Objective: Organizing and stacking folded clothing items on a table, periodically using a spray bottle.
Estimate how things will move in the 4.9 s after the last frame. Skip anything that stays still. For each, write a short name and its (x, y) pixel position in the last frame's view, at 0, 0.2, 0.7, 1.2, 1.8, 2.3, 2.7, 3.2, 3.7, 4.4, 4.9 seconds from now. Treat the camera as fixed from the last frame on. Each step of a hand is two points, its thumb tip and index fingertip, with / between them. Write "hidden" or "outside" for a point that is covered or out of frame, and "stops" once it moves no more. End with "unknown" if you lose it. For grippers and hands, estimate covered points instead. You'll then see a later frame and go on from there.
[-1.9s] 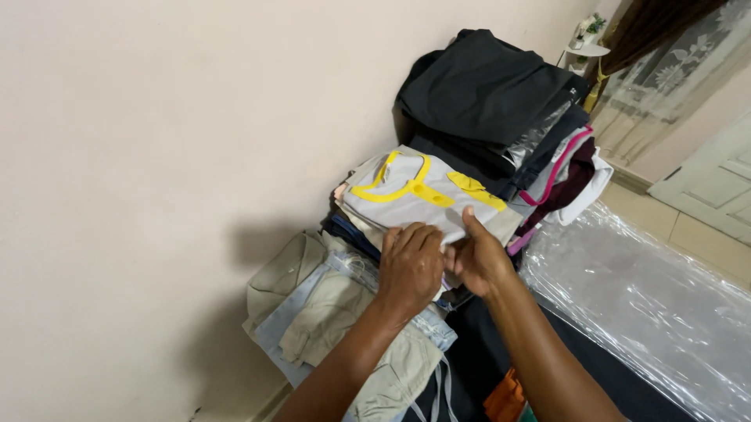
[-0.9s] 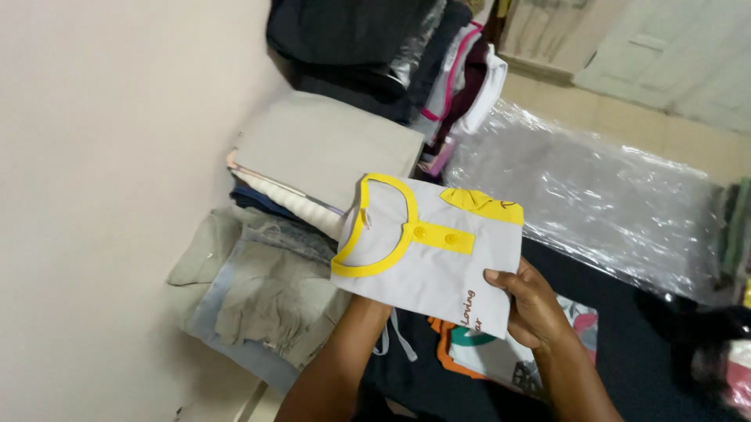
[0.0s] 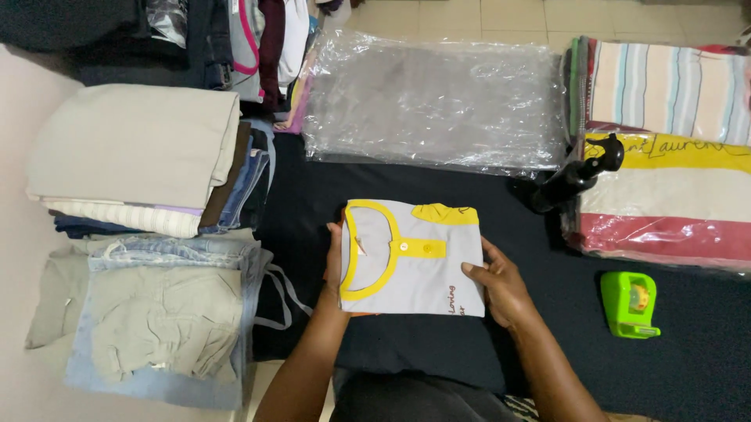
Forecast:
left hand: (329, 222)/(384, 214) (329, 218)/(380, 217) (358, 272)/(334, 236) (361, 209)/(339, 189) (353, 212)/(353, 204) (424, 248)/(409, 219) (420, 252)/(406, 224) (368, 327)/(364, 291) (353, 318)/(358, 299) (352, 321)/(359, 300) (411, 243)/(386, 216)
right hand: (463, 266)/(475, 239) (465, 267)/(479, 240) (468, 309)/(486, 256) (470, 218)/(476, 194) (464, 214)/(470, 213) (424, 270)/(438, 230) (461, 265)/(477, 231) (451, 334)/(456, 301) (473, 318)/(482, 312) (472, 319)/(485, 302) (429, 263)/(445, 228)

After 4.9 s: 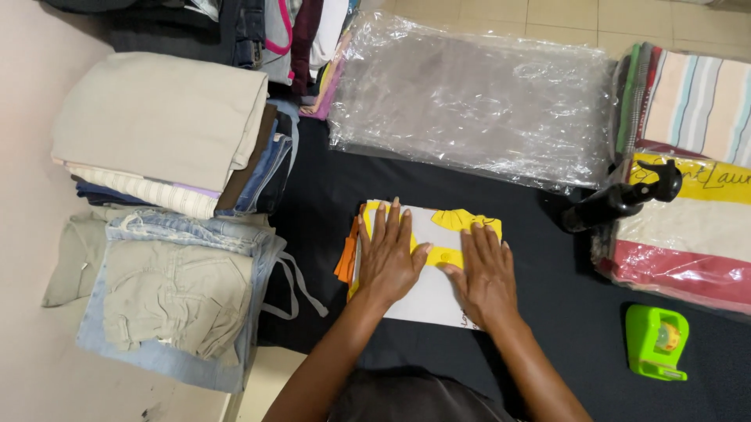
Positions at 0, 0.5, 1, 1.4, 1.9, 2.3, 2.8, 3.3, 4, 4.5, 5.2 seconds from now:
black spray bottle: (617, 202) (617, 202) (612, 193) (491, 270) (493, 272) (537, 296) (533, 357) (520, 376) (434, 355) (433, 275) (463, 326)
left hand: (427, 242)/(405, 211) (421, 241)/(400, 212) (396, 231)/(380, 205) (394, 230)/(379, 204) (393, 230)/(379, 204) (394, 230)/(379, 204) (393, 245)/(377, 214) (353, 323)/(348, 285) (342, 309)/(347, 291) stops
right hand: (444, 265)/(465, 231) (620, 220)/(731, 221) (611, 169)/(640, 143) (446, 218)/(438, 203) (444, 215)/(438, 206) (493, 230)/(486, 220) (488, 290)/(478, 270) (480, 311)/(477, 291) (374, 311)/(373, 286) (373, 225)/(376, 213) (401, 273)/(399, 253)

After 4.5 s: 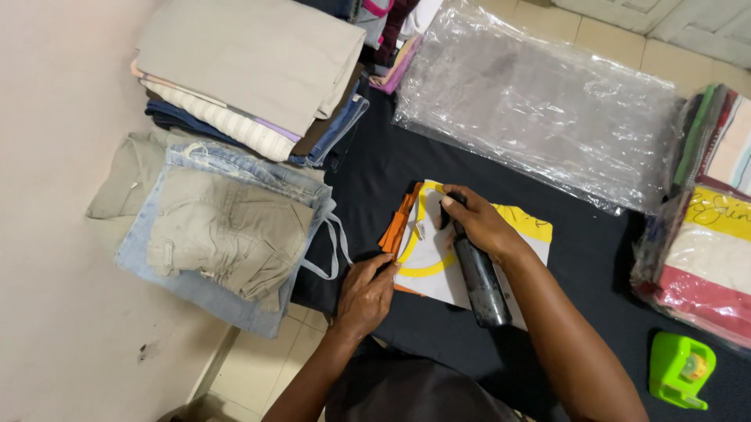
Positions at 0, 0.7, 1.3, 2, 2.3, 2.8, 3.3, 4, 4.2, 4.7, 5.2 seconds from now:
black spray bottle: (475, 264) (500, 317) (547, 359) (563, 357) (556, 352) (659, 237) (664, 217) stops
left hand: (391, 280)/(397, 262) (390, 278)/(396, 263) (408, 261)/(421, 244) (531, 242)/(541, 231) (541, 244)/(549, 224) (546, 245)/(553, 223) (547, 243)/(553, 221) (536, 245)/(543, 218) (533, 233)/(545, 211) (489, 242)/(481, 198) (429, 198)/(423, 152)
right hand: (443, 199)/(439, 192) (464, 250)/(456, 234) (532, 287)/(522, 263) (566, 284)/(556, 263) (561, 275)/(552, 256) (707, 206)/(716, 184) (730, 197)/outside (501, 283)/(537, 254) (514, 282)/(541, 253) (509, 229)/(527, 209) (528, 189)/(543, 179)

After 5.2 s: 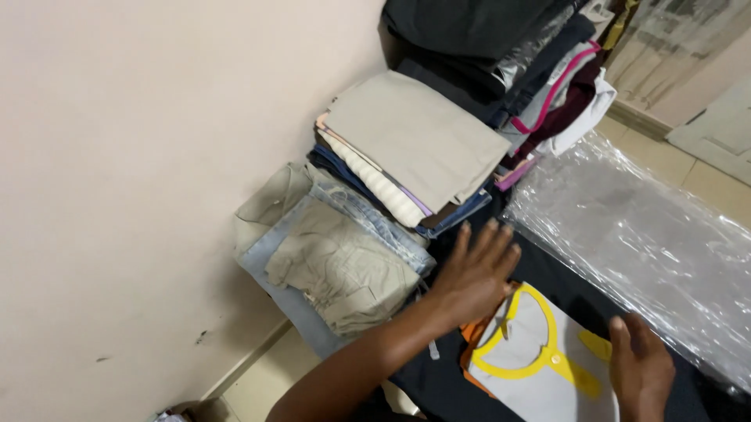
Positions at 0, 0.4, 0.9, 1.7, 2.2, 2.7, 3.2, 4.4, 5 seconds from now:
folded beige garment: (414, 138) (414, 138) (431, 124) (434, 117) (439, 116) (476, 166) (553, 327) (553, 388) (553, 386)
left hand: (511, 293)/(518, 249) (451, 205)/(445, 174) (452, 154)/(435, 175) (478, 181)/(476, 178) (408, 131)/(436, 127) (438, 169)/(467, 172) (479, 267)/(500, 268) (483, 338)/(471, 314) (486, 338)/(466, 328)
right hand: (614, 321)/(632, 316) (516, 193)/(508, 190) (492, 171)/(493, 176) (478, 145)/(473, 157) (477, 123)/(479, 119) (555, 212)/(552, 188) (634, 421)/(635, 379) outside outside

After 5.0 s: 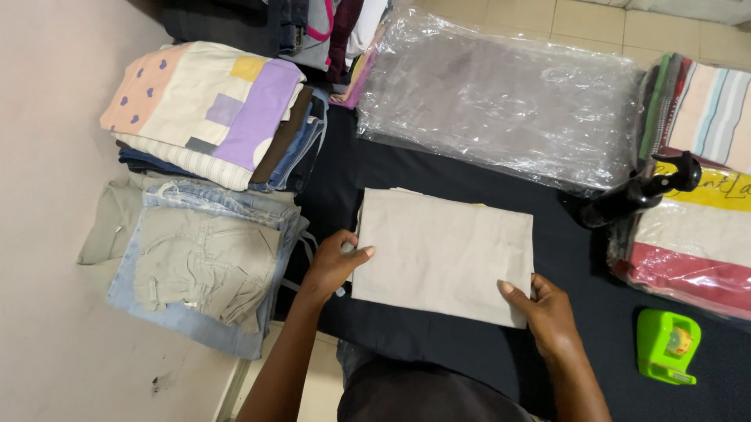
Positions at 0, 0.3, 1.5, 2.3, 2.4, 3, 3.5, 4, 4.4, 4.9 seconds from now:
black spray bottle: (634, 196) (634, 196) (634, 196) (634, 196) (634, 196) (634, 196) (624, 184) (483, 232) (472, 230) (540, 260)
left hand: (373, 247)/(357, 248) (373, 229)/(360, 234) (474, 252)/(469, 211) (417, 215)/(398, 183) (448, 239)/(438, 204) (471, 248)/(457, 215) (510, 292)/(499, 246) (517, 322)/(521, 278) (518, 320)/(523, 280) (512, 321)/(522, 290)
right hand: (502, 285)/(510, 282) (514, 271)/(512, 270) (449, 270)/(470, 231) (494, 239)/(520, 214) (480, 250)/(508, 218) (581, 240)/(641, 225) (631, 160)/(645, 145) (422, 208)/(433, 183) (409, 198)/(425, 180) (488, 215)/(496, 214)

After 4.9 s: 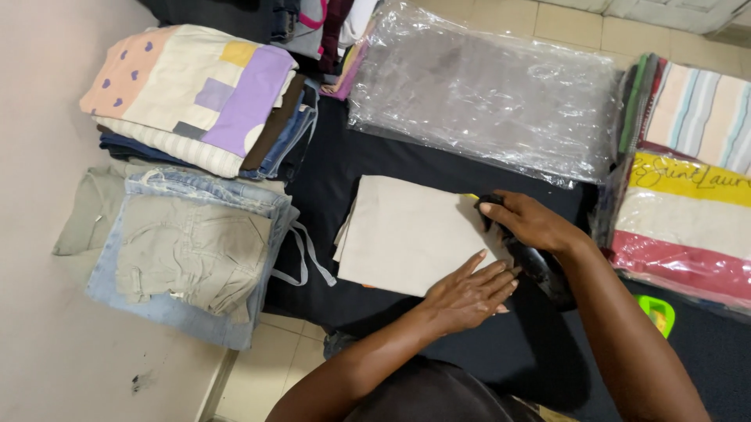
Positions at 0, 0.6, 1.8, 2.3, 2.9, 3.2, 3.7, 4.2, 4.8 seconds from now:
black spray bottle: (528, 254) (526, 332) (408, 286) (422, 238) (482, 313) (519, 351) (545, 351) (541, 304) (624, 184)
left hand: (504, 313)/(513, 282) (387, 292)/(373, 252) (340, 270)/(328, 242) (339, 269)/(329, 245) (339, 269)/(329, 247) (353, 265)/(332, 237) (467, 253)/(458, 218) (502, 245)/(498, 214) (504, 242)/(500, 209)
right hand: (481, 208)/(488, 208) (489, 280)/(478, 280) (353, 243)/(359, 235) (366, 189)/(383, 189) (433, 262)/(434, 258) (475, 298)/(462, 285) (515, 292)/(503, 284) (520, 247)/(515, 258) (641, 164)/(657, 145)

